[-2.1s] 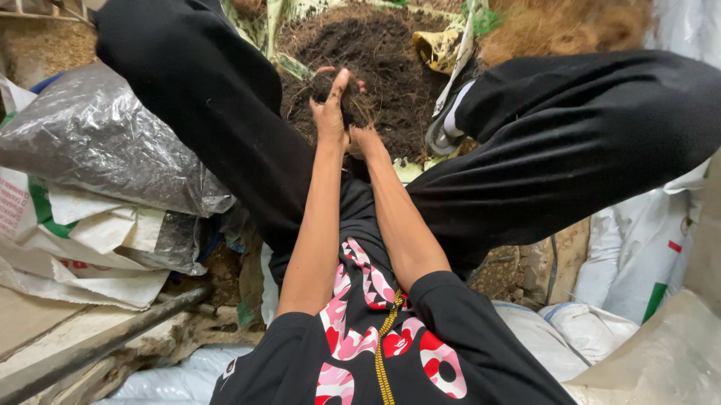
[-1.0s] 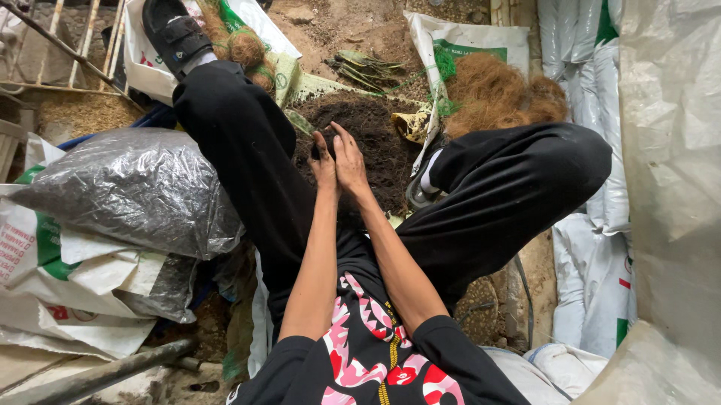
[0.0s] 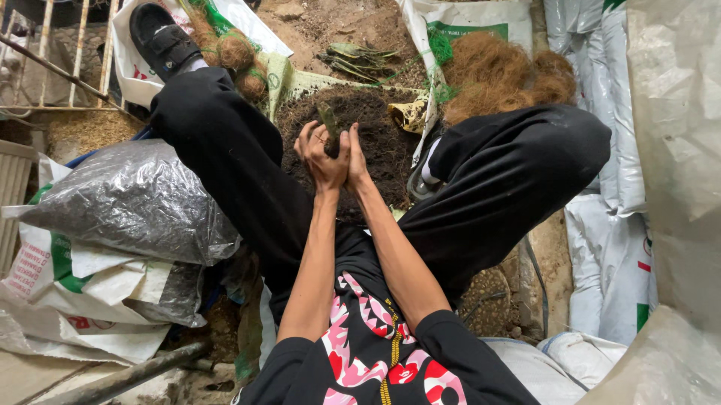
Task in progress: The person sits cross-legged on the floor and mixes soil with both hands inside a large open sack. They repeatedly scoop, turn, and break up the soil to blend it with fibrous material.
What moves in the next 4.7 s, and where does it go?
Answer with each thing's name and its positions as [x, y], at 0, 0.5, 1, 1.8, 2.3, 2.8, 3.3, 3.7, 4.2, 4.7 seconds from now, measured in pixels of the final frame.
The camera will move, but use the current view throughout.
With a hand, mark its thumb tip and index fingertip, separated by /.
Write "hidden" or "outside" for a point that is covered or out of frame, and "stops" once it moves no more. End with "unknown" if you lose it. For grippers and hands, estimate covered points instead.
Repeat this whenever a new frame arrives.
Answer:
soil ball with green plant cutting: [333, 143] [330, 134] [295, 152] [327, 164] [319, 157] [316, 142] [319, 145] [319, 141] [305, 150] [305, 149]
left hand: [345, 136]/[337, 135] [346, 134]/[330, 125] [302, 138]/[276, 151] [311, 150]/[319, 148] [299, 139]/[303, 141] [296, 136]/[308, 128] [303, 137]/[303, 130] [307, 130]/[320, 130] [316, 138]/[295, 144] [314, 136]/[301, 140]
right hand: [357, 126]/[331, 142] [362, 128]/[332, 125] [334, 162]/[360, 142] [330, 176]/[325, 170] [359, 115]/[366, 124] [334, 112]/[339, 105] [330, 109]/[325, 101] [323, 119]/[321, 115] [352, 125]/[347, 123] [327, 189]/[324, 171]

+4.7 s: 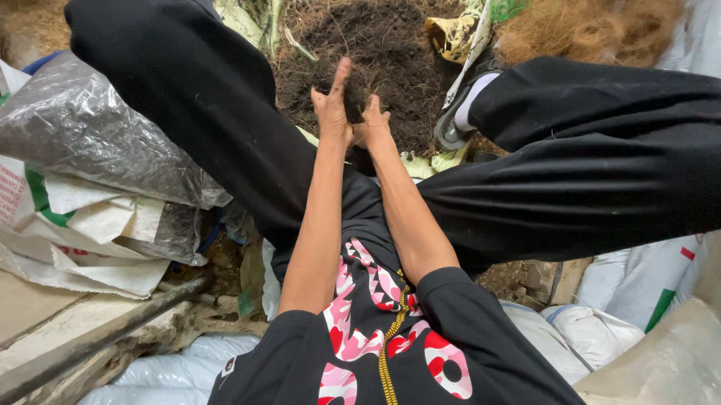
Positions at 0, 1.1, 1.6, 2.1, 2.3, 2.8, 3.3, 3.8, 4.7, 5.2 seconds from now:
soil ball with green plant cutting: [331, 84] [353, 81] [352, 80] [352, 79] [357, 80] [352, 83] [349, 80] [357, 75] [349, 91] [355, 96]
left hand: [344, 70]/[327, 70] [329, 61]/[351, 57] [365, 71]/[349, 63] [339, 64]/[332, 70] [336, 65]/[343, 64] [348, 65]/[349, 64] [354, 71]/[343, 68] [369, 71]/[362, 66] [321, 67]/[345, 65] [344, 70]/[346, 72]
right hand: [351, 130]/[348, 107] [362, 83]/[357, 58] [366, 116]/[384, 90] [377, 88]/[378, 74] [366, 76]/[367, 56] [360, 87]/[361, 67] [369, 58]/[363, 43] [381, 55]/[367, 59] [350, 109]/[360, 89] [403, 42]/[394, 55]

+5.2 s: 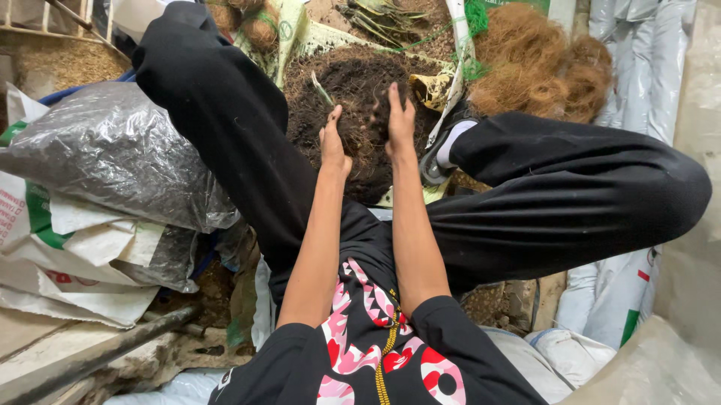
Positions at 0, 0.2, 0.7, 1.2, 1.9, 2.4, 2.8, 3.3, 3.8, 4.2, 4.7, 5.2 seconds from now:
soil ball with green plant cutting: [347, 130] [348, 126] [348, 118] [352, 114] [346, 123] [350, 124] [348, 115] [349, 119] [341, 104] [321, 115] [334, 115] [340, 118]
left hand: [338, 108]/[339, 110] [332, 98]/[354, 93] [322, 97]/[351, 85] [336, 104]/[360, 93] [344, 109]/[346, 108] [363, 114]/[363, 117] [339, 101]/[343, 95] [351, 102]/[347, 91] [356, 102]/[330, 92] [328, 104]/[302, 114] [301, 103]/[304, 100] [352, 104]/[321, 109]
right hand: [391, 86]/[382, 96] [388, 72]/[372, 80] [373, 73]/[348, 85] [353, 83]/[356, 70] [393, 83]/[374, 71] [383, 91]/[375, 84] [370, 91]/[339, 86] [362, 96]/[340, 95] [377, 92]/[343, 84] [344, 149]/[368, 125] [348, 183]/[341, 158] [399, 92]/[394, 103]

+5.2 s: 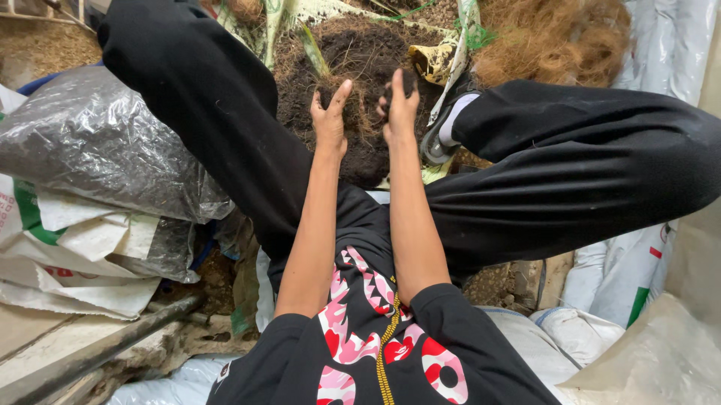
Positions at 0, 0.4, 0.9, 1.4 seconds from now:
left hand: [350, 83]/[317, 90] [313, 79]/[338, 74] [326, 79]/[354, 70] [323, 80]/[350, 72]
right hand: [399, 69]/[394, 81] [392, 44]/[370, 47] [370, 52]/[353, 47] [356, 58]/[335, 47]

